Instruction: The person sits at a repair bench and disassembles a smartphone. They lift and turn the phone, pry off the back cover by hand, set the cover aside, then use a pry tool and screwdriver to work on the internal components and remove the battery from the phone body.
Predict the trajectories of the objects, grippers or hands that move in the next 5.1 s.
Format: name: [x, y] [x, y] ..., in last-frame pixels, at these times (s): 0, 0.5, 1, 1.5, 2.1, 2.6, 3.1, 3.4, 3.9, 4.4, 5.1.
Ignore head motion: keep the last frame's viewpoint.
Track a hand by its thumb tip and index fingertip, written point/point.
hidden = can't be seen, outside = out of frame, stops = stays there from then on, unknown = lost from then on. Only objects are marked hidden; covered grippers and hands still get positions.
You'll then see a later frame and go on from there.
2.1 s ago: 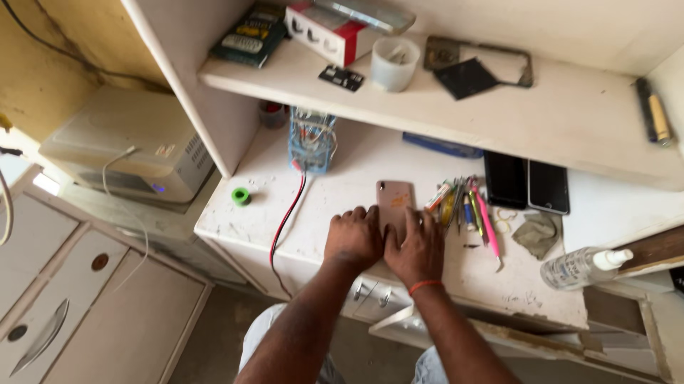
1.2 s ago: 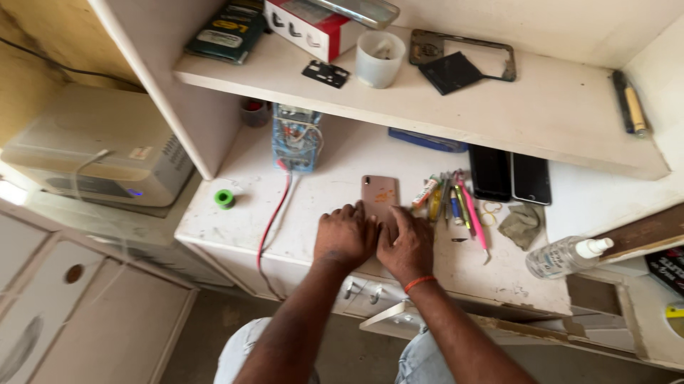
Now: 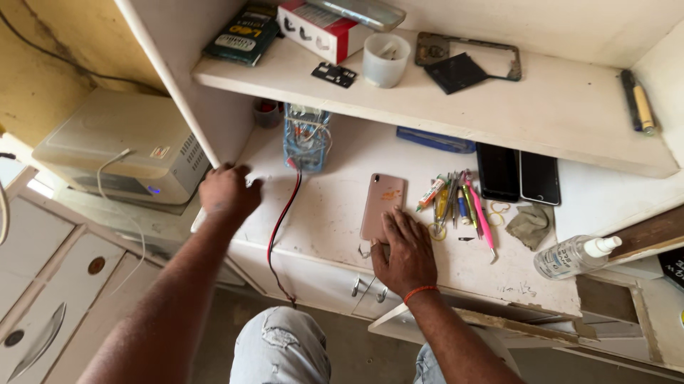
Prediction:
left hand: [261, 181]/[249, 171] [247, 185]/[232, 182] [245, 188]/[228, 179] [239, 189]/[228, 180] [239, 186]/[231, 176] [240, 179]/[235, 175] [236, 177]/[231, 170] [236, 179]/[236, 171] [246, 182]/[245, 175] [238, 176]/[233, 168] [234, 180]/[226, 169]

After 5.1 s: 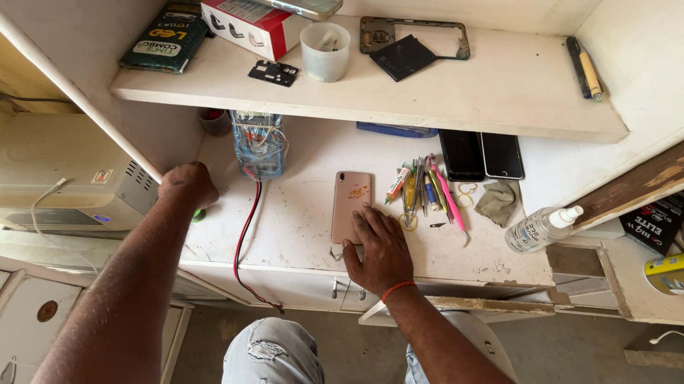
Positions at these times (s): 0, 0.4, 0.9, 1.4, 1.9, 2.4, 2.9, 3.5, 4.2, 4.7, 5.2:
rose-gold smartphone with black screen: [352, 207] [352, 207] [352, 207] [359, 218] [378, 213] [374, 218] stops
left hand: [207, 193]/[198, 182] [221, 175]/[212, 169] [311, 224]/[305, 209] [311, 221]/[309, 207] [302, 208]/[284, 195] [334, 200]/[338, 194] [324, 196]/[328, 193] [332, 189]/[335, 188] stops
right hand: [349, 242]/[358, 213] [347, 245]/[358, 216] [347, 243]/[358, 214] [337, 244]/[365, 218] [390, 214]/[389, 218] [387, 209]/[379, 215] [388, 213]/[379, 218] [387, 213]/[380, 200] stops

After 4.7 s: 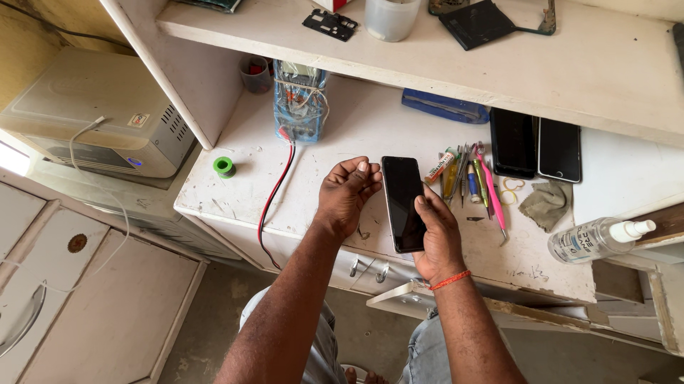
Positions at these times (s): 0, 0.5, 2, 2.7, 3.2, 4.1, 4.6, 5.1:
rose-gold smartphone with black screen: [405, 204] [405, 204] [404, 204] [399, 203] [397, 205] [410, 200] [396, 201] [390, 204]
left hand: [364, 164]/[367, 162] [365, 164]/[366, 162] [366, 165]/[368, 164] [367, 164]/[368, 167] [367, 165]/[366, 170] [373, 179]/[366, 175] [368, 175]/[372, 182] [365, 175]/[366, 182]
right hand: [419, 198]/[413, 183] [420, 197]/[414, 182] [419, 200]/[418, 181] [412, 201]/[424, 180] [405, 203]/[423, 180] [425, 199]/[430, 181] [408, 197]/[413, 177] [402, 200]/[409, 178]

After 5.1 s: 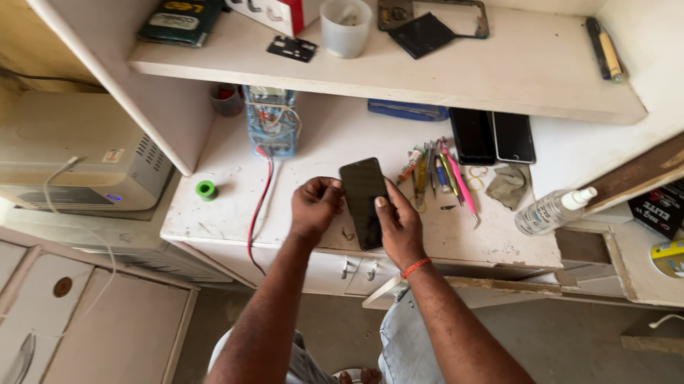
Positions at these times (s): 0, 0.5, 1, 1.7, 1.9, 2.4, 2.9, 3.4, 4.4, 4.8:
small SIM card tray: hidden hidden hidden hidden hidden hidden hidden [339, 187] [328, 183] [323, 181]
left hand: [340, 180]/[342, 187] [337, 183]/[339, 189] [338, 183]/[339, 190] [340, 186]/[341, 185] [338, 185]/[339, 185] [336, 183]/[335, 178] [335, 184]/[337, 179] [331, 189]/[340, 179] [337, 187]/[331, 173] [372, 203]/[338, 169]
right hand: [377, 198]/[381, 177] [371, 199]/[373, 211] [371, 199]/[374, 212] [371, 199]/[374, 212] [370, 197]/[378, 213] [367, 200]/[373, 214] [368, 200]/[375, 216] [372, 201]/[380, 217] [378, 201]/[381, 213] [377, 208]/[369, 186]

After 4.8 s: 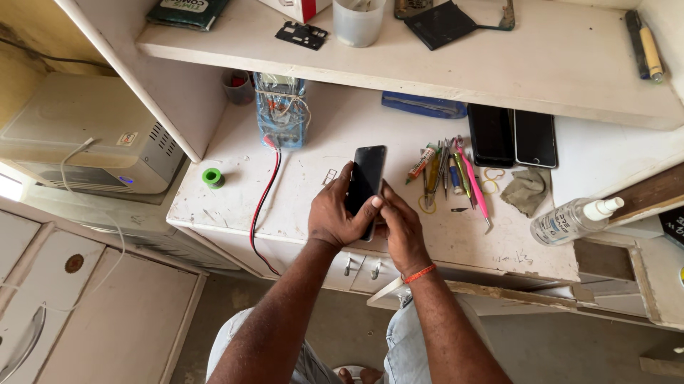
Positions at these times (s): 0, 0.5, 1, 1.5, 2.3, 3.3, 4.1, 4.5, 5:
rose-gold smartphone with black screen: [366, 192] [355, 191] [352, 201] [358, 204] [360, 204] [360, 205] [357, 204] [356, 201] [359, 198]
left hand: [380, 199]/[348, 163] [365, 191]/[346, 161] [355, 201]/[363, 180] [363, 210]/[371, 196] [364, 211]/[372, 196] [373, 193]/[372, 191] [373, 191]/[373, 189] [367, 179]/[370, 181] [360, 172]/[365, 179]
right hand: [385, 204]/[379, 182] [364, 212]/[366, 183] [362, 211]/[393, 183] [378, 206]/[408, 190] [376, 208]/[409, 203] [364, 214]/[386, 205] [370, 213]/[373, 208] [361, 215]/[363, 215] [336, 223]/[343, 222]

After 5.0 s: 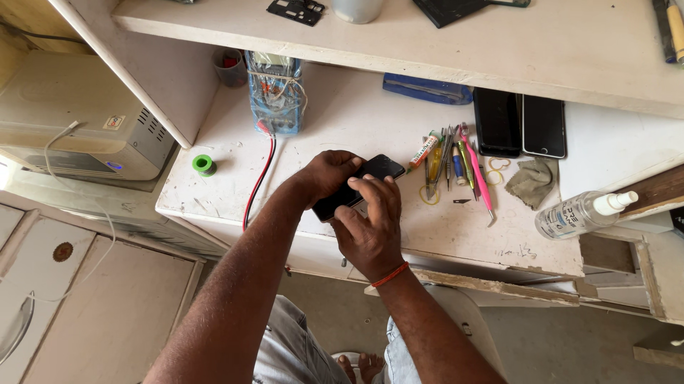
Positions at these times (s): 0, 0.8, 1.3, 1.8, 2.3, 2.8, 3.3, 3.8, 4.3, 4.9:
left hand: [359, 161]/[364, 168] [360, 158]/[364, 166] [359, 159]/[364, 166] [355, 155]/[360, 163] [351, 150]/[358, 155] [372, 176]/[368, 188] [376, 177]/[362, 203] [377, 187]/[357, 201] [375, 191]/[362, 202] [374, 193]/[364, 202]
right hand: [334, 214]/[341, 213] [349, 217]/[336, 214] [351, 218]/[337, 215] [344, 215]/[335, 221] [383, 195]/[392, 176] [376, 195]/[406, 171] [379, 194]/[410, 176] [378, 197]/[407, 182] [376, 198]/[406, 186] [376, 200]/[407, 192]

